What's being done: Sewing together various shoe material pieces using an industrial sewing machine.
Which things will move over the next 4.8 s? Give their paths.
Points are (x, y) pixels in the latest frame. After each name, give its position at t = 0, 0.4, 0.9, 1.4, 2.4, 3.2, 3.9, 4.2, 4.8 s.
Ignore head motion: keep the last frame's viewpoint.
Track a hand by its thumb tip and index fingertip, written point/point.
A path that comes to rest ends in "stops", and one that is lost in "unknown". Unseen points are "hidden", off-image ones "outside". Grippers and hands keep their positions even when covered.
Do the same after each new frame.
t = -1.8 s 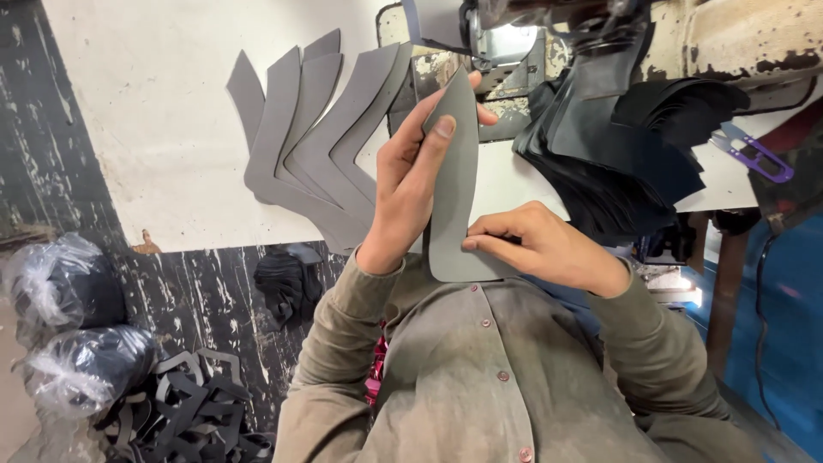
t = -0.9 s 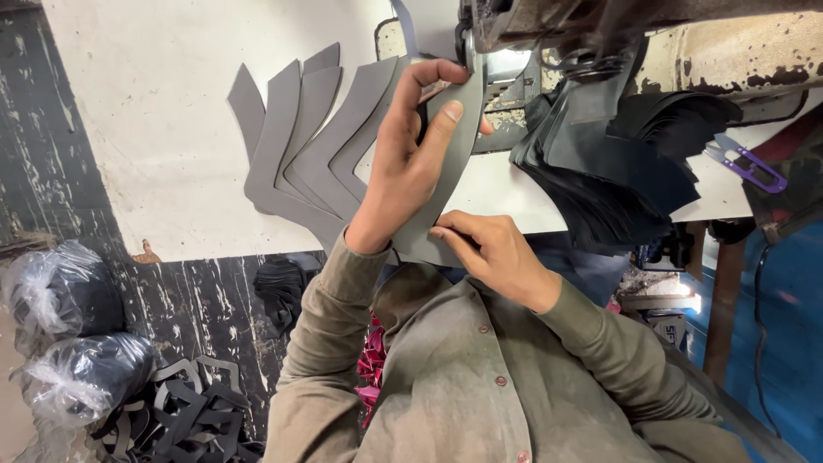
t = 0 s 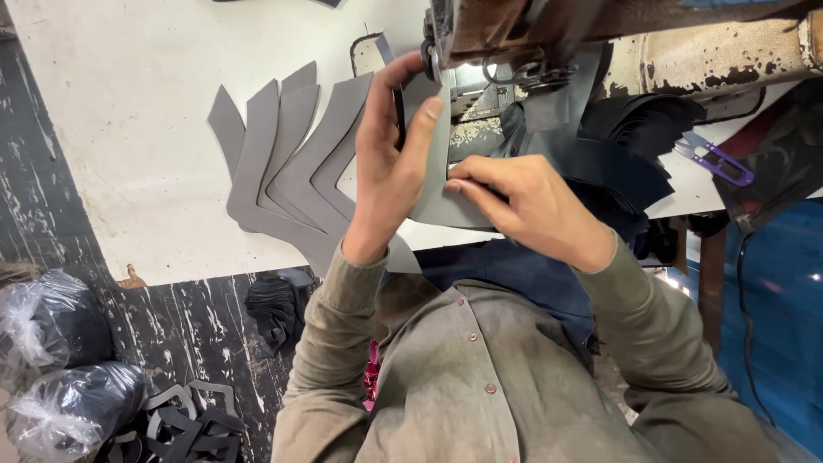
gray shoe panel with black layer: (435, 161) (433, 114) (429, 96) (432, 82) (404, 31) (385, 39) stops
gray V-shaped shoe panel: (252, 174) (252, 174) (252, 174) (252, 174) (252, 174) (239, 169) (241, 208) (373, 187) (420, 214)
black leather shoe panel: hidden hidden hidden hidden hidden (610, 104) (467, 157) (406, 194) hidden
left hand: (434, 102)/(422, 65) (439, 133)/(420, 91) (438, 114)/(420, 78) (431, 102)/(417, 56) (424, 88)/(421, 59) (267, 200)/(231, 186) (246, 228)/(244, 220) (370, 219)/(378, 209) (423, 162)/(421, 111)
right hand: (458, 191)/(451, 183) (465, 157)/(463, 147) (494, 100)/(501, 80) (468, 144)/(457, 139) (455, 115)/(445, 114) (593, 115)/(621, 135) (454, 194)/(453, 193) (405, 224)/(407, 219) (431, 261)/(430, 256)

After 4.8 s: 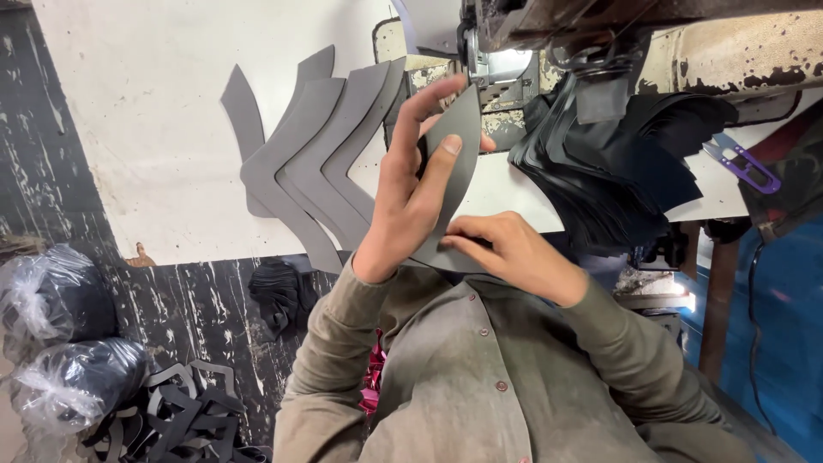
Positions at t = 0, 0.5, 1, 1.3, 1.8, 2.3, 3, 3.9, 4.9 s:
gray V-shaped shoe panel: (450, 193) (446, 174) (449, 179) (453, 176) (466, 150) (461, 119) (464, 108) (475, 70) (442, 17)
left hand: (453, 140)/(454, 86) (452, 93)/(453, 69) (472, 107)/(447, 54) (471, 99)/(454, 44) (466, 83)/(454, 41) (459, 157)/(434, 93) (471, 159)/(453, 111) (461, 76)/(452, 29) (448, 99)/(444, 47)
right hand: (450, 246)/(448, 242) (445, 226)/(440, 219) (451, 218)/(448, 211) (459, 215)/(453, 209) (482, 177)/(475, 175) (493, 149)/(490, 133) (513, 139)/(515, 128) (498, 128)/(495, 120) (482, 105)/(471, 103)

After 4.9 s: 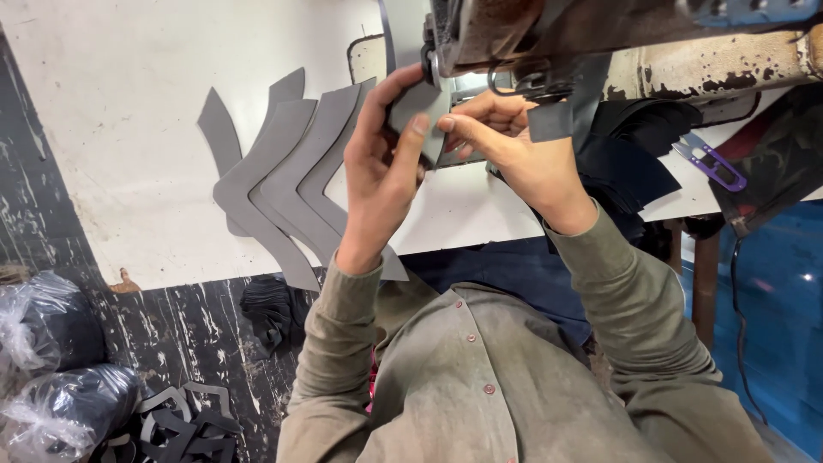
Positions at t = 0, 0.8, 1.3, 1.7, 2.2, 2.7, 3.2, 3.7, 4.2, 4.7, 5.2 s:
gray V-shaped shoe panel: (409, 45) (391, 49) stops
gray V-shaped shoe panel: (251, 176) (251, 176) (206, 212) (448, 163) (478, 227) (474, 228) (466, 241) (449, 248) (426, 244) (411, 221) (414, 226)
black leather shoe panel: hidden (592, 130) (566, 140) (532, 222) (491, 321) (452, 297) (438, 298) (422, 299) (400, 290) hidden hidden
left hand: (421, 121)/(414, 72) (351, 142)/(332, 95) (177, 224)/(167, 210) (412, 236)/(411, 204) (415, 205)/(437, 167) (420, 205)/(447, 173) (425, 189)/(435, 151) (433, 170)/(452, 128) (416, 165)/(430, 124) (419, 142)/(422, 115) (436, 144)/(413, 91)
right hand: (454, 125)/(445, 123) (606, 146)/(633, 137) (580, 152)/(574, 164) (450, 212)/(449, 207) (506, 256)/(504, 253) (500, 256)/(496, 248) (482, 272)/(486, 260) (465, 288)/(464, 287) (442, 283)/(446, 280) (416, 262)/(411, 260) (430, 255)/(426, 249)

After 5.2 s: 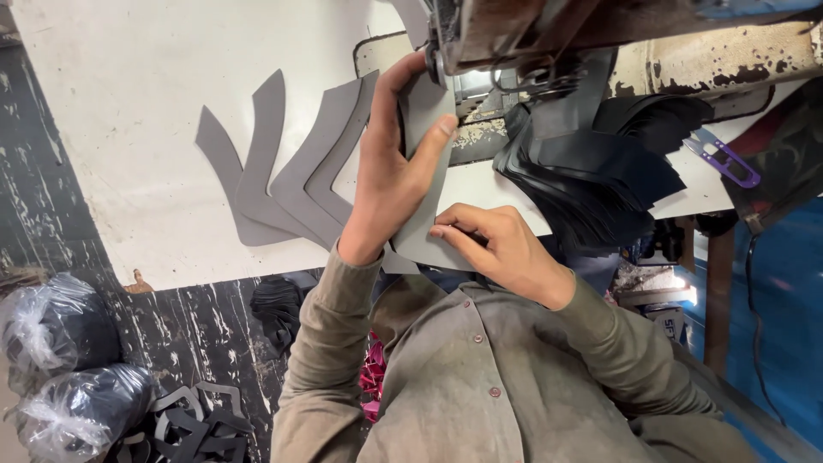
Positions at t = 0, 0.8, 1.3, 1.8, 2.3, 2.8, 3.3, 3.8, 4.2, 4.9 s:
gray V-shaped shoe panel: (424, 206) (418, 203) (417, 192) (412, 201) (418, 203) (427, 203) (432, 204) (425, 188) (438, 176) (437, 155)
left hand: (446, 117)/(423, 62) (441, 116)/(419, 50) (438, 123)/(422, 56) (435, 129)/(421, 63) (437, 134)/(420, 59) (424, 125)/(421, 59) (432, 127)/(420, 64) (427, 106)/(419, 59) (441, 108)/(425, 51) (402, 151)/(403, 95)

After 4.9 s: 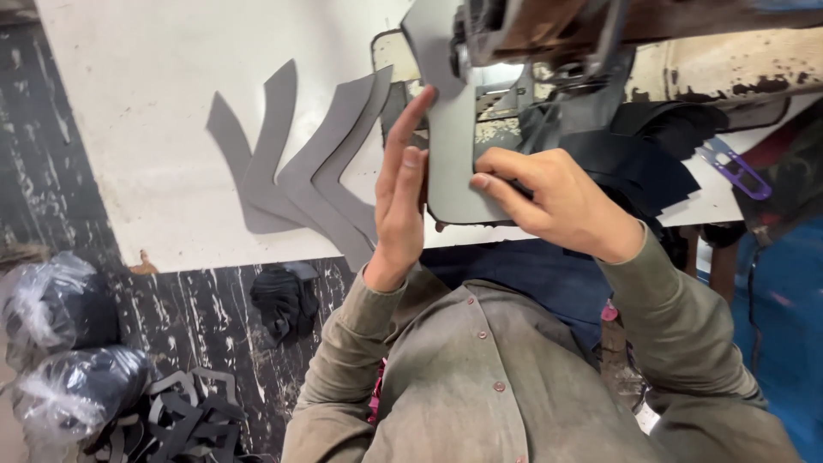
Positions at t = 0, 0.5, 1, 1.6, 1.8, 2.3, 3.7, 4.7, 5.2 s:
gray V-shaped shoe panel: (450, 154) (447, 138) (463, 126) (470, 97) (464, 94) (449, 92) (419, 56) stops
gray V-shaped shoe panel: (309, 158) (309, 158) (309, 158) (309, 158) (309, 158) (309, 158) (293, 165) (381, 179) (437, 244)
black leather shoe panel: hidden hidden hidden hidden hidden hidden (643, 102) (423, 229) (416, 251)
left hand: (418, 149)/(421, 93) (462, 195)/(445, 146) (464, 155)/(446, 112) (436, 72)/(438, 45) (446, 97)/(436, 54) (440, 115)/(429, 61) (311, 175)/(284, 156) (372, 208)/(376, 200) (414, 160)/(443, 137)
right hand: (475, 186)/(479, 181) (478, 186)/(481, 181) (513, 133)/(516, 124) (496, 130)/(503, 109) (480, 154)/(476, 152) (470, 148)/(464, 149) (635, 115)/(646, 135) (397, 232)/(394, 220) (459, 275)/(462, 271)

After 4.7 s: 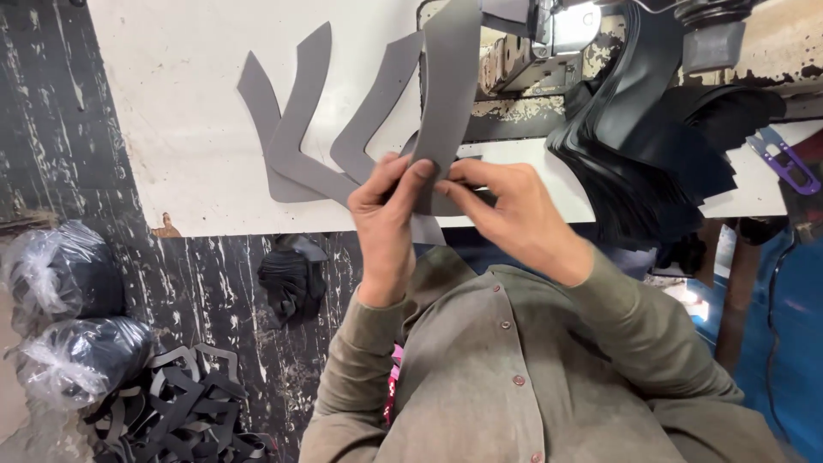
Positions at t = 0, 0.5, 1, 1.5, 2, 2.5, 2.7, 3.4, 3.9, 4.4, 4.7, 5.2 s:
gray V-shaped shoe panel: (440, 135) (497, 204) (497, 170) (509, 157) (523, 102) (534, 62) (524, 66) (504, 74) outside outside stops
black leather shoe panel: (473, 193) (467, 214) (473, 153) (479, 88) (486, 24) hidden hidden hidden hidden hidden hidden hidden
black leather shoe panel: hidden hidden hidden hidden hidden hidden hidden hidden hidden (638, 115) (620, 111) (555, 118)
left hand: (422, 169)/(425, 161) (482, 112)/(510, 93) (507, 74)/(517, 51) (522, 81)/(509, 36) (524, 130)/(509, 79) (511, 68)/(503, 33) (502, 39)/(503, 7) (497, 116)/(497, 64) (505, 30)/(507, 7) (443, 52)/outside (356, 144)/(334, 126) (355, 149)/(349, 135)
right hand: (448, 194)/(444, 182) (506, 244)/(506, 242) (479, 219)/(475, 217) (514, 191)/(509, 184) (550, 120)/(549, 110) (594, 82)/(597, 68) (541, 126)/(538, 121) (527, 113)/(520, 118) (617, 77)/(601, 78) (662, 119)/(682, 116) (641, 127)/(650, 140) (540, 149)/(537, 148)

